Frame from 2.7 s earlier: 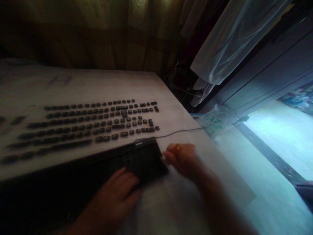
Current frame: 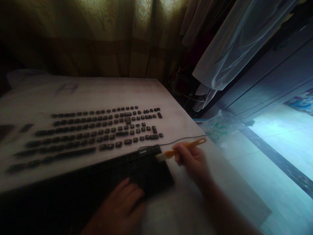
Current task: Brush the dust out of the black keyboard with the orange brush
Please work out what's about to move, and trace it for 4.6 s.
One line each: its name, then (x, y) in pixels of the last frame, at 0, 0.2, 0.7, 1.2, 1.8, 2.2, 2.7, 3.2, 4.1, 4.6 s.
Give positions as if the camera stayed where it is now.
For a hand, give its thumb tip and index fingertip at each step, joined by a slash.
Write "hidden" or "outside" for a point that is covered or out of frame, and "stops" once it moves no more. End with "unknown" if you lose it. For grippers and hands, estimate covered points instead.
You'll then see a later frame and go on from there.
orange brush: (181, 149) (181, 149) (175, 143) (164, 145) (161, 153) (160, 165) (158, 185) (154, 181) (159, 177) (155, 181)
left hand: (139, 207)/(144, 205) (138, 209)/(143, 206) (132, 214)/(145, 204) (112, 216)/(132, 206) (113, 219)/(133, 208) (110, 228)/(128, 217) (116, 229)/(124, 221) (115, 228)/(125, 220) (118, 225)/(125, 219) (117, 225)/(125, 219)
right hand: (176, 144)/(172, 151) (176, 145)/(173, 152) (168, 142)/(165, 140) (155, 145)/(152, 145) (155, 154)/(150, 155) (154, 166)/(148, 169) (152, 183)/(146, 186) (149, 181)/(144, 184) (152, 178)/(148, 178) (148, 183)/(144, 186)

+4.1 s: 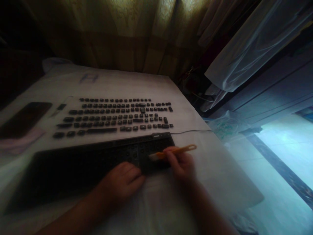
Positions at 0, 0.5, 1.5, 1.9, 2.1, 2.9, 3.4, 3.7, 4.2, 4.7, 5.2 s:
orange brush: (172, 152) (168, 155) (170, 156) (170, 157) (171, 155) (171, 155) (172, 154) (141, 183) (179, 146) (177, 154) (172, 155)
right hand: (167, 152)/(162, 152) (163, 155)/(159, 158) (164, 155)/(161, 158) (164, 155)/(161, 159) (164, 155)/(160, 158) (163, 155)/(161, 160) (167, 155)/(164, 154) (136, 180)/(128, 185) (171, 145)/(168, 148) (170, 152)/(168, 157) (167, 154)/(166, 159)

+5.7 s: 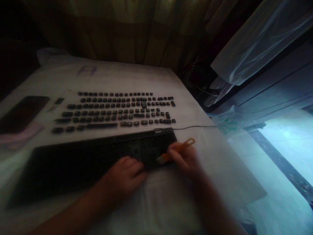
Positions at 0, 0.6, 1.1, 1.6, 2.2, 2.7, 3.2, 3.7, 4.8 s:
orange brush: (176, 151) (182, 148) (176, 151) (176, 151) (179, 151) (174, 152) (179, 149) (174, 151) (172, 152)
right hand: (170, 150)/(168, 155) (176, 148)/(173, 150) (169, 153)/(168, 155) (170, 152)/(170, 156) (173, 151)/(172, 154) (168, 154)/(168, 157) (172, 150)/(172, 154) (167, 153)/(168, 156) (166, 153)/(167, 157)

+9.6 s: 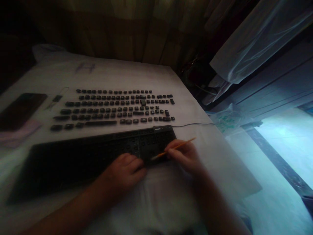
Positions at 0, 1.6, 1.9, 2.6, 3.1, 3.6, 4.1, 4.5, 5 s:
orange brush: (173, 149) (166, 152) (166, 153) (166, 153) (171, 150) (166, 152) (166, 154) stops
left hand: (141, 171)/(144, 172) (130, 167)/(136, 165) (138, 180)/(134, 183) (144, 189)/(133, 196) stops
right hand: (167, 150)/(166, 153) (161, 155)/(159, 157) (160, 156)/(158, 158) (160, 155)/(158, 158) (164, 152)/(163, 153) (160, 155)/(159, 157) stops

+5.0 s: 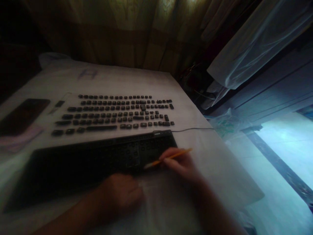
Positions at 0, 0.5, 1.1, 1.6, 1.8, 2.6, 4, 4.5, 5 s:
right hand: (162, 161)/(159, 162) (160, 161)/(158, 163) (162, 160)/(160, 161) (162, 162)/(161, 164) (161, 163)/(161, 167) (162, 157)/(160, 163) (157, 161)/(154, 161) (156, 165)/(156, 166) (160, 161)/(162, 165)

